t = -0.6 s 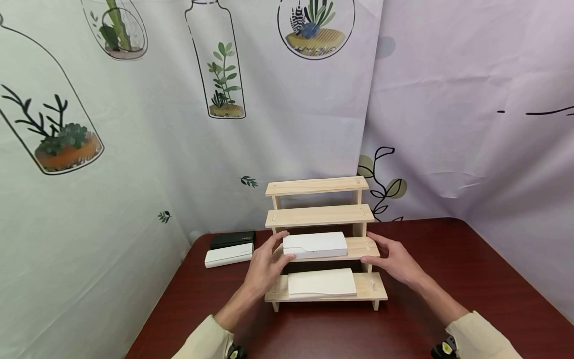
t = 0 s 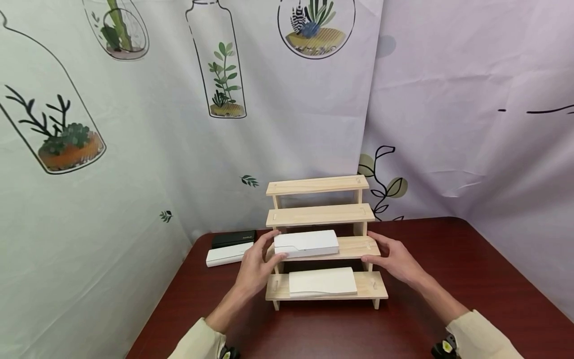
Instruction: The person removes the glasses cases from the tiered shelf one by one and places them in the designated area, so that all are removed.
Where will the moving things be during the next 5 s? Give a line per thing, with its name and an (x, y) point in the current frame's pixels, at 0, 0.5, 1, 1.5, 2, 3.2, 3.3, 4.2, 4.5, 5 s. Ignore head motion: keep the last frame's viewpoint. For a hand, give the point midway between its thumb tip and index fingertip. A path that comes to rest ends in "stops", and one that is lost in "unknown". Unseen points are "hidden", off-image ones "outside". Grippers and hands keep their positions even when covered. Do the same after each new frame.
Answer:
white glasses case: (307, 243) (292, 245) (269, 248) (254, 250) (243, 253) (227, 263) (227, 263) (230, 271) stops
left hand: (279, 246) (263, 247) (240, 252) (225, 257) (213, 259) (198, 269) (198, 269) (202, 274) stops

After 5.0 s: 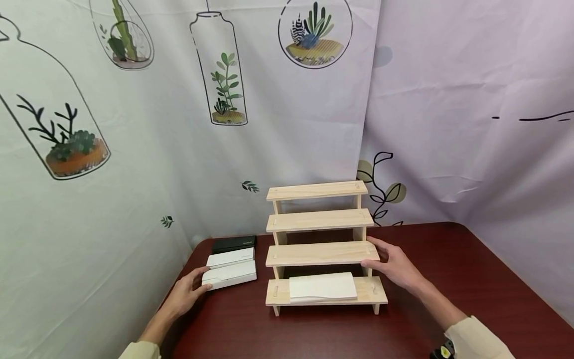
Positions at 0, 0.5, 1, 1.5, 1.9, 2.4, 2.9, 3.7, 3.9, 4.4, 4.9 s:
left hand: (203, 280) (202, 280) (201, 281) (199, 281) (198, 279) (194, 274) (191, 257) (231, 250) (240, 255) (260, 267) (267, 275)
right hand: (363, 251) (362, 252) (363, 252) (362, 252) (363, 252) (363, 252) (363, 251) (366, 251) (368, 252) (373, 263) (371, 280)

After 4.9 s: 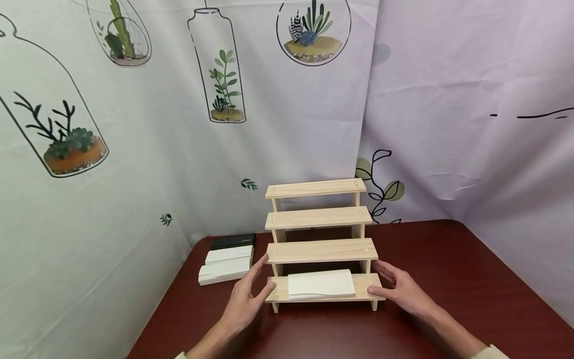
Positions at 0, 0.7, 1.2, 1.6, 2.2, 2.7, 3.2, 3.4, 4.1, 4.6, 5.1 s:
left hand: (266, 272) (277, 284) (287, 285) (292, 286) stops

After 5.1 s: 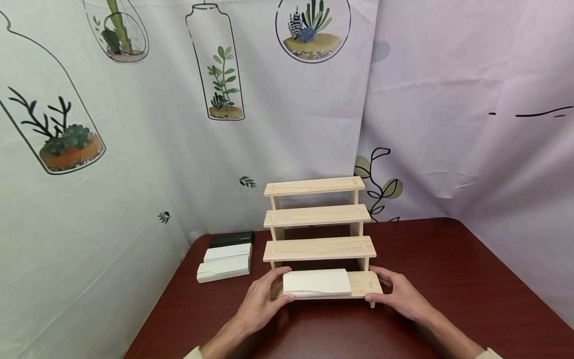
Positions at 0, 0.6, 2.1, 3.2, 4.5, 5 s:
cream glasses case: (317, 282) (310, 281) (261, 282) (232, 287) (224, 289) (223, 289)
left hand: (289, 287) (282, 286) (232, 289) (202, 296) (196, 295) (195, 296)

